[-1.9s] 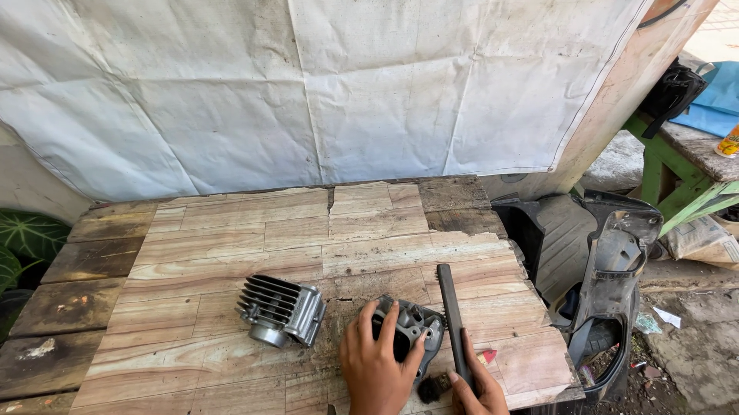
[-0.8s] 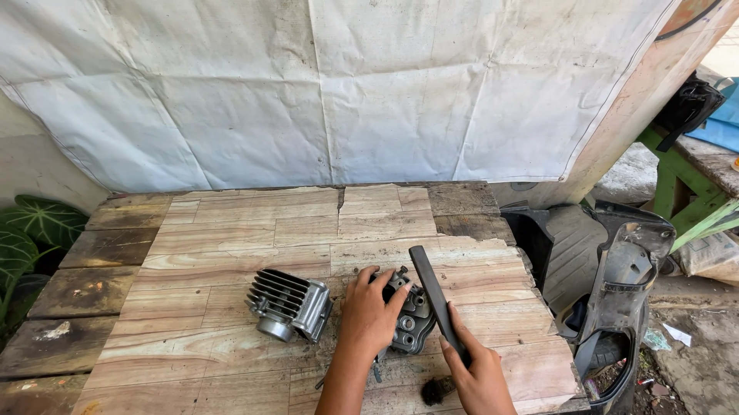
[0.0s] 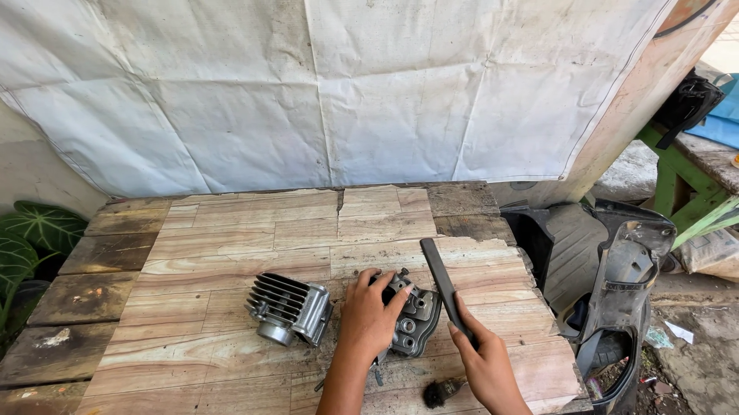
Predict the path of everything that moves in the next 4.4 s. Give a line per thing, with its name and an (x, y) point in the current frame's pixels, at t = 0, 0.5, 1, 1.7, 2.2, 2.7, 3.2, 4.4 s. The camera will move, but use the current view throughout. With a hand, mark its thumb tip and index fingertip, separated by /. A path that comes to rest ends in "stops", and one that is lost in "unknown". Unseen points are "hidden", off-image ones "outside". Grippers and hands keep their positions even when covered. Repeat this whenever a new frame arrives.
dark wire brush: (447, 294) (447, 293) (447, 310) (432, 316) (438, 329) (436, 336) (433, 339) (440, 323)
left hand: (408, 286)/(391, 274) (410, 286)/(392, 274) (408, 286)/(391, 273) (426, 283)/(399, 276) (438, 291)/(408, 284) stops
right hand: (453, 330)/(454, 302) (452, 332)/(454, 302) (449, 356)/(456, 318) (426, 339)/(442, 306) (430, 356)/(448, 319) (424, 364)/(448, 328) (420, 379)/(445, 339) (434, 345)/(450, 313)

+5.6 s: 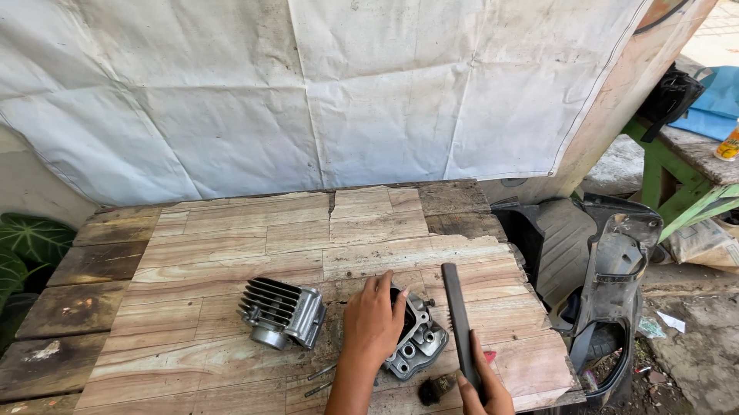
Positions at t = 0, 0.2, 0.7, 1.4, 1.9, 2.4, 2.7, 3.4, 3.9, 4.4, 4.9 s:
dark wire brush: (461, 329) (430, 331) (440, 327) (450, 312) (447, 319) (435, 348) (434, 341) (438, 331) (438, 329) (440, 329) (438, 317)
dark gray cylinder head with studs: (404, 334) (391, 334) (396, 332) (394, 332) (401, 347) (402, 360) (401, 351) (405, 345) stops
left hand: (404, 290)/(386, 270) (391, 289)/(377, 270) (415, 284)/(382, 266) (413, 314)/(365, 292) (418, 343)/(385, 311) (387, 349)/(387, 326) (388, 348)/(388, 331) (380, 345)/(384, 326) (381, 335)/(384, 321) (381, 331)/(384, 317) (382, 328)/(384, 317)
right hand: (463, 385)/(474, 339) (435, 386)/(445, 337) (444, 374)/(453, 328) (445, 351)/(452, 336) (451, 364)/(453, 344) (467, 391)/(458, 358) (457, 386)/(451, 357) (457, 377)/(456, 348) (457, 377)/(455, 345) (460, 377)/(456, 345) (457, 363)/(453, 339)

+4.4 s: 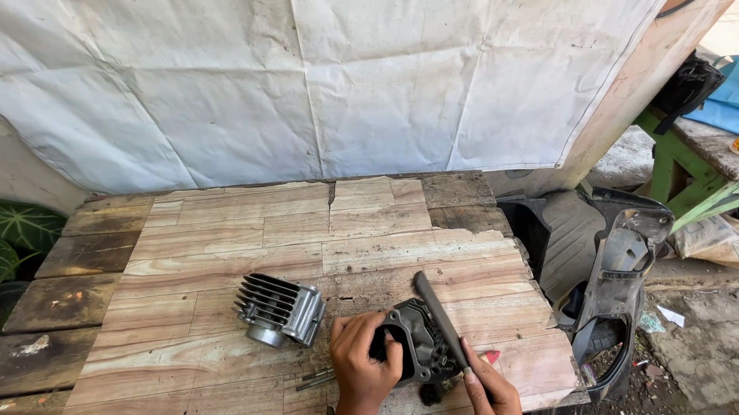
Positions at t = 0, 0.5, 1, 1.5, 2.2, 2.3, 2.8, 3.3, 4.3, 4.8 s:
dark wire brush: (447, 329) (444, 316) (443, 317) (442, 318) (436, 321) (440, 318) (441, 312) (443, 311) (434, 303) (447, 314)
right hand: (467, 378)/(463, 346) (464, 365)/(460, 339) (464, 363)/(460, 335) (462, 364)/(457, 338) (459, 373)/(455, 342) (460, 366)/(456, 338) (461, 361)/(459, 334) (463, 357)/(458, 331) (455, 346)/(452, 322) (467, 359)/(463, 334)

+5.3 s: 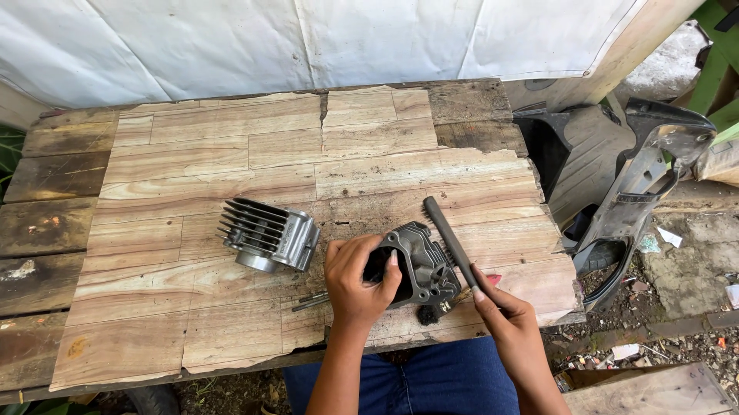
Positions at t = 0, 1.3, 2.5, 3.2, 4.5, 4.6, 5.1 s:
dark wire brush: (456, 251) (440, 248) (433, 291) (422, 259) (442, 297) (436, 298) (437, 286)
left hand: (396, 255)/(387, 240) (394, 254)/(388, 242) (398, 251)/(387, 239) (364, 258)/(386, 239) (370, 234)/(379, 228) stops
right hand: (476, 297)/(470, 273) (467, 288)/(457, 260) (440, 338)/(446, 308) (422, 323)/(430, 275) (421, 340)/(453, 288) (397, 346)/(444, 295) (398, 326)/(451, 282)

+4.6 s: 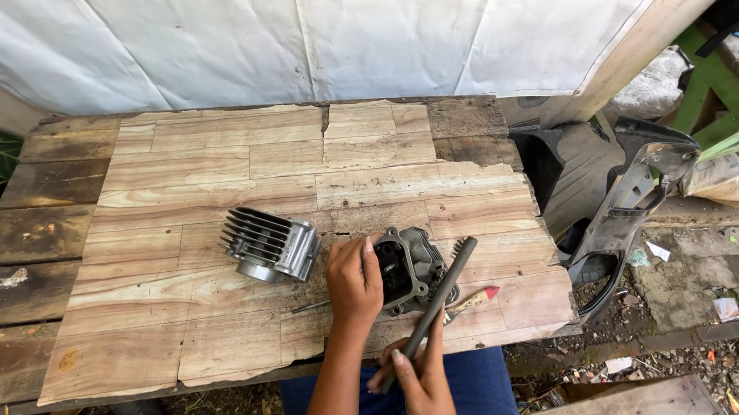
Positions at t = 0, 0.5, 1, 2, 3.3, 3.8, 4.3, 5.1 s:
dark wire brush: (435, 307) (436, 295) (461, 275) (461, 274) (472, 309) (465, 267) (453, 261) (450, 264)
left hand: (370, 244)/(381, 237) (367, 245)/(375, 239) (366, 245)/(375, 239) (373, 243)/(375, 240) (371, 248)/(378, 242) (374, 260)/(381, 252) (377, 271)/(387, 260) (375, 270)/(385, 261)
right hand: (397, 355)/(443, 303) (398, 334)/(450, 291) (454, 317)/(471, 275) (473, 332)/(473, 289) (455, 361)/(485, 320) (471, 330)/(476, 283) (466, 313)/(464, 283) (464, 315)/(463, 285)

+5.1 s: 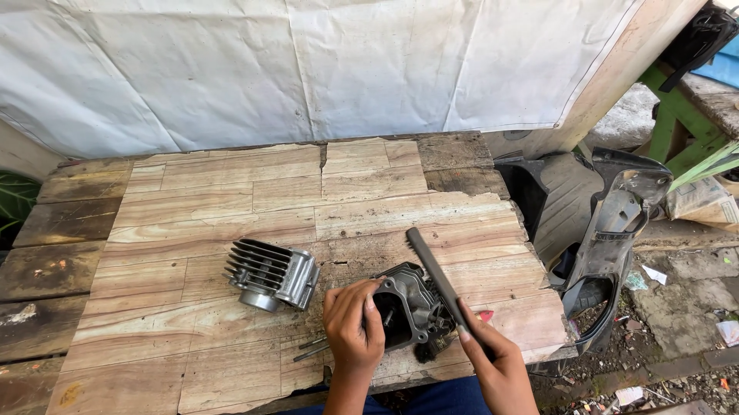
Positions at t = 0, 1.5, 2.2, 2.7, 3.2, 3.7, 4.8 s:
dark wire brush: (445, 287) (446, 284) (469, 275) (443, 292) (476, 269) (459, 273) (440, 287)
right hand: (460, 338)/(458, 308) (463, 334)/(460, 305) (478, 337)/(483, 299) (464, 340)/(458, 307) (486, 321)/(489, 290) (476, 325)/(476, 299) (469, 342)/(462, 312)

